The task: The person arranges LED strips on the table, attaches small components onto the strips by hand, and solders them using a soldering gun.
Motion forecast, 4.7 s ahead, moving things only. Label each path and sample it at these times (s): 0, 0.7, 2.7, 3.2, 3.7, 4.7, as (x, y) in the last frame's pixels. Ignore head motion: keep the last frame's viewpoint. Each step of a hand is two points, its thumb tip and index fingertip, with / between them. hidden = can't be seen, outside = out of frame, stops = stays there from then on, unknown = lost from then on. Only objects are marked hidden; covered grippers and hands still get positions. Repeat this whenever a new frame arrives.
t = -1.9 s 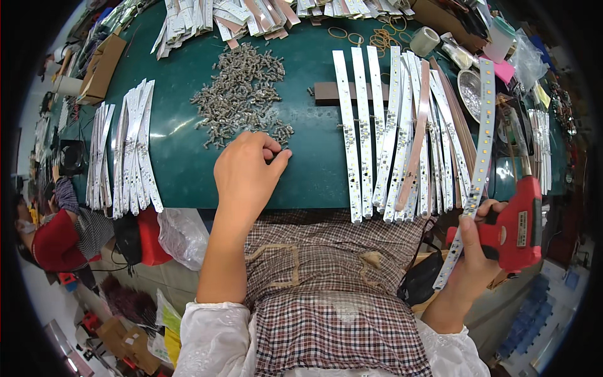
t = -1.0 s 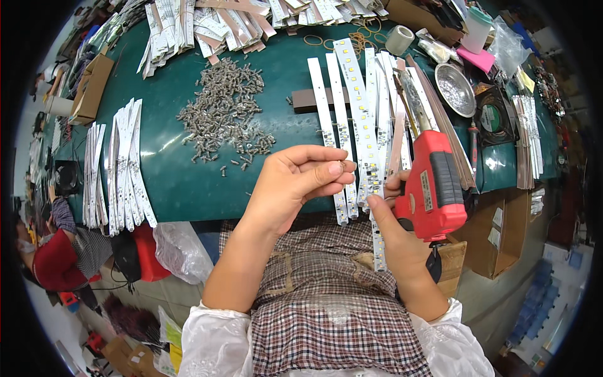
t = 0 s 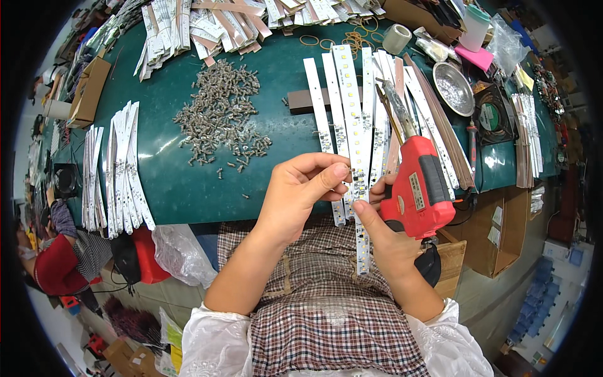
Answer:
red soldering gun: (421, 187) (408, 205) (377, 212) (382, 214) (380, 212) (406, 206)
white LED strip: (358, 158) (350, 165) (302, 149) (302, 150) (303, 149) (306, 158)
small gray capacitor: (351, 171) (347, 174) (304, 144) (304, 144) (303, 144) hidden
left hand: (340, 166)/(344, 160) (341, 168)/(340, 167) (297, 144)/(302, 135) (297, 144)/(302, 135) (296, 144)/(302, 135) (312, 135)/(317, 121)
right hand: (354, 207)/(379, 178) (349, 210)/(372, 192) (348, 230)/(355, 224) (351, 231)/(357, 225) (350, 231)/(356, 227) (375, 221)/(381, 210)

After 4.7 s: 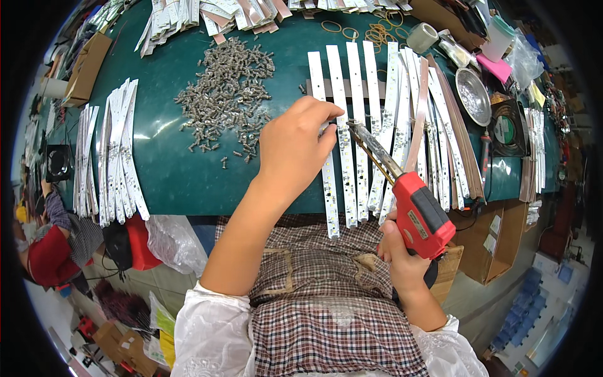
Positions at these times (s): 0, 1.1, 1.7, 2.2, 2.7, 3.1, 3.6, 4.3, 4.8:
red soldering gun: (419, 212) (415, 211) (410, 210) (439, 220) (491, 154) (462, 125) (506, 159) (527, 239) (518, 235)
white LED strip: hidden hidden hidden hidden hidden hidden (477, 155) (492, 185) (475, 179)
white LED strip: (344, 135) (347, 135) (347, 135) (349, 135) (354, 136) (356, 137) (360, 145) stops
left hand: (329, 128)/(336, 114) (334, 125)/(341, 115) (333, 126)/(342, 115) (334, 126)/(344, 115) (331, 126)/(342, 112) (328, 125)/(339, 109) (324, 175)/(308, 173) (297, 118)/(293, 112) (267, 130)/(262, 124)
right hand: (387, 225)/(393, 214) (379, 226)/(383, 224) (376, 224)/(381, 220) (401, 228)/(402, 229) (472, 163)/(489, 157) (457, 148)/(475, 135) (483, 166)/(498, 160) (484, 223)/(509, 213) (467, 227)/(496, 213)

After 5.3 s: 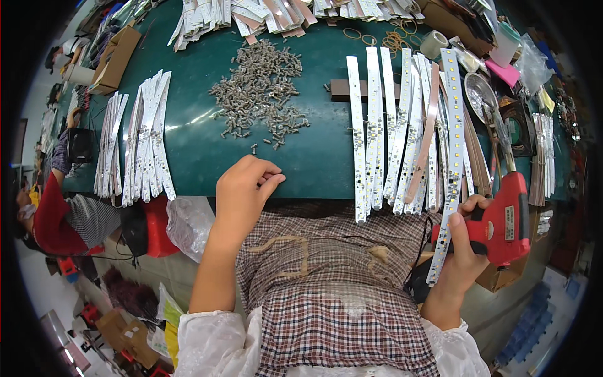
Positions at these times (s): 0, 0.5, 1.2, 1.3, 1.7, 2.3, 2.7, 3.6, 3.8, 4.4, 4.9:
red soldering gun: (508, 219) (467, 201) (442, 195) (441, 195) (442, 195) (437, 199) (419, 210) (440, 223) (427, 229) (405, 217) (401, 216)
white LED strip: (456, 165) (397, 154) (375, 154) (373, 154) (375, 155) (373, 156) (365, 158) (342, 143) stops
small gray capacitor: hidden (347, 162) (367, 163) (365, 163) (365, 163) (366, 163) (361, 162) hidden hidden (336, 132) (336, 133)
left hand: (281, 181)/(276, 172) (337, 161)/(337, 153) (358, 162)/(358, 155) (358, 161)/(357, 154) unknown
right hand: (453, 215)/(479, 198) (403, 208)/(430, 186) (380, 204)/(405, 181) (379, 205)/(404, 182) (385, 201)/(404, 181) (375, 204)/(395, 188) (370, 202)/(402, 179) (397, 220)/(405, 212) (384, 235)/(388, 231) (371, 229)/(377, 225) (368, 228)/(375, 222)

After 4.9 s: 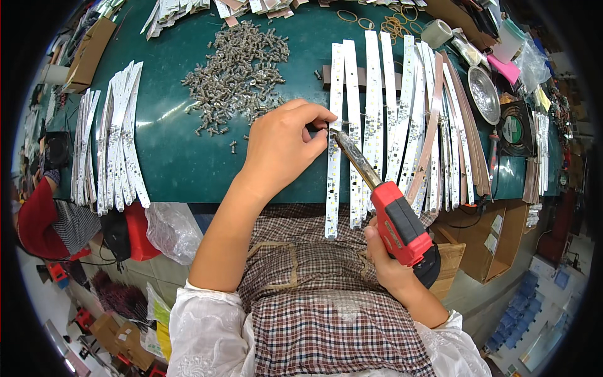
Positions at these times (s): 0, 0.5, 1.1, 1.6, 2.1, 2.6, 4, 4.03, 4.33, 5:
red soldering gun: (399, 220) (406, 221) (400, 220) (402, 220) (404, 223) (412, 227) (468, 132) (468, 131) (491, 151) (498, 167)
white LED strip: (334, 139) (335, 139) (336, 139) (335, 139) (336, 139) (336, 139) (332, 140) (332, 140) (321, 131) (329, 129)
left hand: (320, 134)/(330, 118) (322, 132)/(330, 118) (322, 132)/(331, 118) (323, 133)/(331, 120) (322, 132)/(331, 118) (323, 132)/(330, 119) (319, 82)/(317, 69) (324, 78)/(319, 64) (339, 70)/(320, 47) (330, 63)/(316, 65)
right hand: (364, 233)/(370, 226) (367, 235)/(374, 227) (364, 234)/(372, 226) (365, 235)/(372, 227) (366, 235)/(374, 227) (372, 237)/(378, 231) (461, 153)/(480, 139) (461, 153)/(480, 140) (474, 162)/(494, 155) (474, 176)/(492, 170)

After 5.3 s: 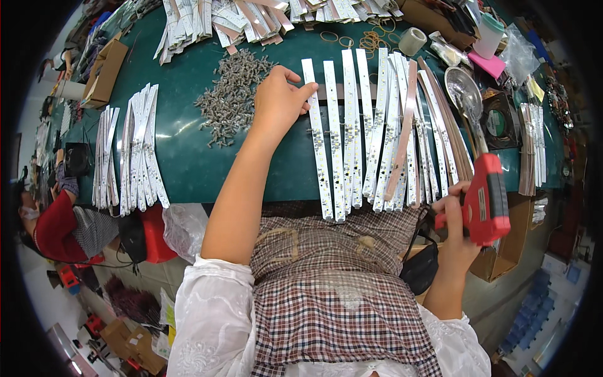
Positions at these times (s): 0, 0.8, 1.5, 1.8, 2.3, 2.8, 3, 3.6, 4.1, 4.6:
red soldering gun: (487, 196) (390, 201) (385, 198) (383, 198) (387, 199) (422, 204) (485, 175) (449, 128) (464, 127) (510, 157)
left hand: (314, 86)/(298, 85) (311, 134)/(314, 121) (311, 133)/(321, 119) (311, 132)/(320, 120) (309, 133)/(320, 120) (308, 133)/(318, 119) (309, 133)/(319, 119) (307, 136)/(320, 119) (300, 94)/(305, 83) (349, 73)/(323, 59)
right hand: (450, 198)/(459, 186) (362, 219)/(368, 202) (355, 216)/(359, 213) (353, 215)/(358, 213) (358, 215)/(360, 214) (388, 208)/(388, 208) (448, 175)/(456, 170) (447, 146)/(462, 134) (458, 142)/(476, 132) (490, 152)/(505, 154)

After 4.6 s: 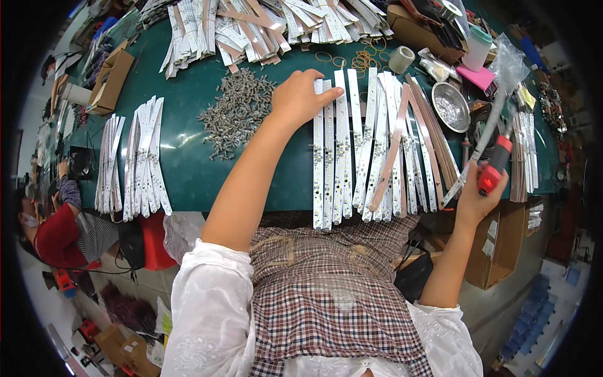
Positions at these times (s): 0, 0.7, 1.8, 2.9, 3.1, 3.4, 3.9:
red soldering gun: (495, 165) (531, 241) (524, 246) (491, 218) (487, 216) (488, 210) (480, 201)
white LED strip: (481, 143) (522, 197) (511, 203) (452, 178) (446, 179) (444, 174) (432, 166)
left hand: (340, 92)/(317, 79) (352, 88)/(327, 80) (386, 73)/(369, 57) (294, 117)/(294, 109) (295, 113)/(292, 108) (259, 105)/(256, 101) (291, 167)/(287, 137)
right hand: (476, 162)/(490, 162) (510, 214)/(522, 218) (499, 222)/(515, 222) (444, 213)/(469, 199) (436, 215)/(466, 198) (437, 209)/(465, 192) (427, 203)/(455, 184)

